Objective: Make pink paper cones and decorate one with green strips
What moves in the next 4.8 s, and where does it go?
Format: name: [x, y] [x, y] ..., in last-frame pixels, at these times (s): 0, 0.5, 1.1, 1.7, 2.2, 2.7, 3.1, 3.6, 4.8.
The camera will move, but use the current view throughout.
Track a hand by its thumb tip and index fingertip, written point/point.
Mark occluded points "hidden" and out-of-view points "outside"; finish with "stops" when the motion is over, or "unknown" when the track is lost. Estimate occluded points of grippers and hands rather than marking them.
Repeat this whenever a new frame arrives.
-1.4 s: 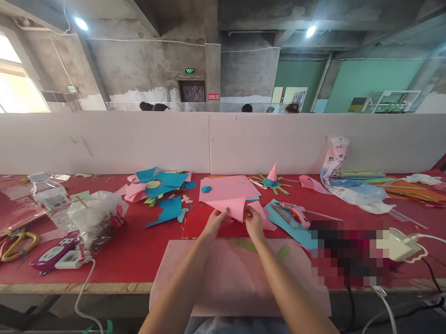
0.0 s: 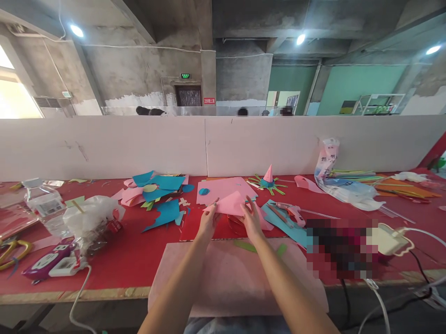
large pink paper cone: [229, 204] [220, 201] [222, 202] [226, 202] [211, 209] [218, 199] [236, 206] [240, 204] [234, 208]
large pink paper offcut: [262, 219] [251, 209] [252, 210] [246, 168] [165, 203] stops
left hand: [216, 205]/[218, 199] [213, 205]/[214, 202] [215, 205]/[215, 202] [218, 207]/[217, 202] [215, 205]/[217, 203] [209, 204]/[210, 201] [228, 211]/[228, 206] [221, 208]/[224, 207] [223, 208]/[225, 208]
right hand: [243, 206]/[248, 196] [256, 204]/[256, 200] [257, 213]/[259, 201] [244, 179]/[241, 174] [215, 200]/[205, 195] [254, 202]/[247, 200] [243, 207]/[244, 207] [248, 205]/[250, 206] [242, 208]/[244, 205]

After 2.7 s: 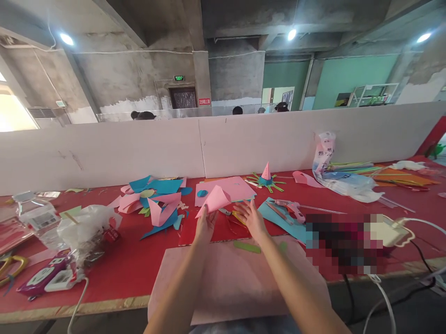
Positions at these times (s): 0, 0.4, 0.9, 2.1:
large pink paper cone: [215, 200] [233, 206] [237, 204] [231, 208]
left hand: [206, 206]/[207, 203] [225, 212]/[225, 206] [218, 209]/[222, 208] [220, 209]/[222, 209]
right hand: [251, 201]/[244, 200] [240, 207]/[241, 207] [245, 205]/[248, 205] [239, 208]/[242, 205]

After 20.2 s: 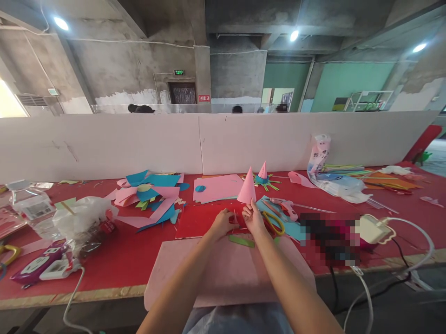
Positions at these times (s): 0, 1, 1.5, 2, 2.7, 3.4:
thin pink paper slivers: [235, 217] [236, 221] [176, 198] hidden hidden hidden
small pink paper scrap: [242, 229] [242, 229] [242, 229] [242, 229] [242, 229] [229, 210]
left hand: [241, 227]/[238, 220] [240, 224]/[240, 226] [176, 200]/[178, 197] unknown

